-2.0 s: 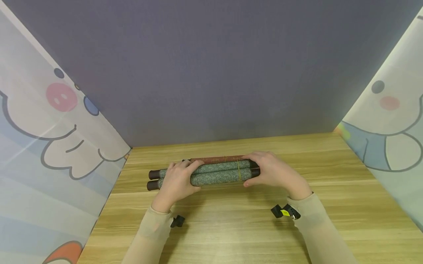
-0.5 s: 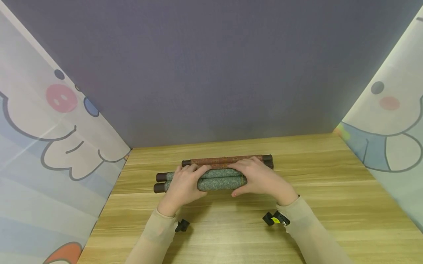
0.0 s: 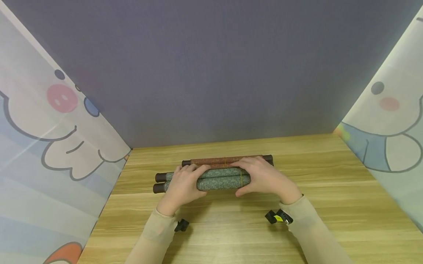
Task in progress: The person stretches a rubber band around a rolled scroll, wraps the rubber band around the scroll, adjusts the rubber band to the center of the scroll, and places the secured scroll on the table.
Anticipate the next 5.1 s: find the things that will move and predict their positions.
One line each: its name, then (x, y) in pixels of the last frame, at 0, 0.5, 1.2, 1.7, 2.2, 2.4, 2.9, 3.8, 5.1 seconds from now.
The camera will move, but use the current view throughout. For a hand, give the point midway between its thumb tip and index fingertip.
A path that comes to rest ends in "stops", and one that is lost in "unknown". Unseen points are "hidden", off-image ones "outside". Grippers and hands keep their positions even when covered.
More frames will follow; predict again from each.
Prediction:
right hand: (233, 183) (240, 178) (240, 178) (239, 179) (238, 179) (237, 180) (236, 183) (231, 183) (243, 182)

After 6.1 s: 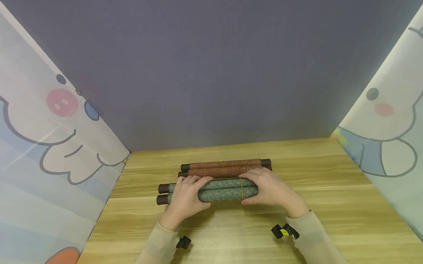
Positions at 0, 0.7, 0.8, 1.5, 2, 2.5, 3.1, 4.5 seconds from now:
right hand: (242, 193) (241, 193) (238, 195) (235, 198) (239, 194) (241, 193) (242, 192) (232, 197)

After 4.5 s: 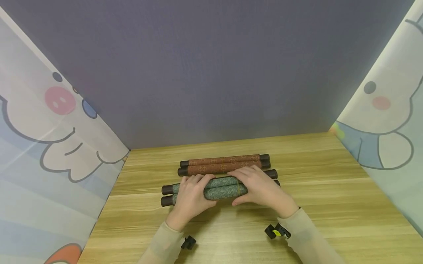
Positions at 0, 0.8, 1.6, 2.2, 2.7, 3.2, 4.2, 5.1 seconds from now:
green patterned scroll: (220, 188) (220, 187) (221, 187) (226, 191) (225, 190) (226, 189) (233, 185) (237, 188)
right hand: (231, 192) (242, 187) (239, 189) (228, 196) (232, 195) (239, 193) (247, 187) (232, 195)

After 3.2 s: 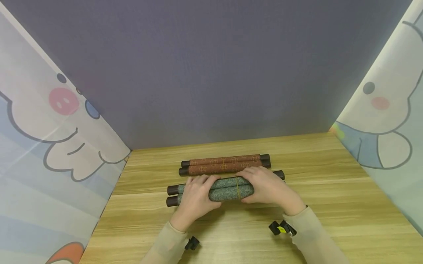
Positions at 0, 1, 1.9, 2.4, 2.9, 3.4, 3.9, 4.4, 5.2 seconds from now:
green patterned scroll: (227, 188) (233, 185) (238, 188) (237, 187) stops
yellow rubber band: (237, 188) (245, 184) (244, 190) (243, 187) (242, 185) (240, 185) (240, 185) (242, 185) (239, 187)
right hand: (240, 192) (247, 187) (233, 195) (237, 192) (241, 189) (242, 188) (241, 189) (240, 190) (232, 193)

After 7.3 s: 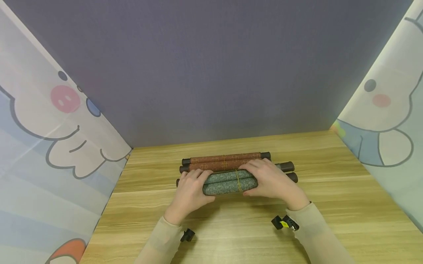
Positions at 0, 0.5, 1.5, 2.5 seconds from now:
yellow rubber band: (239, 181) (239, 185) (231, 184) (227, 183)
right hand: (242, 184) (234, 190) (240, 190) (259, 183)

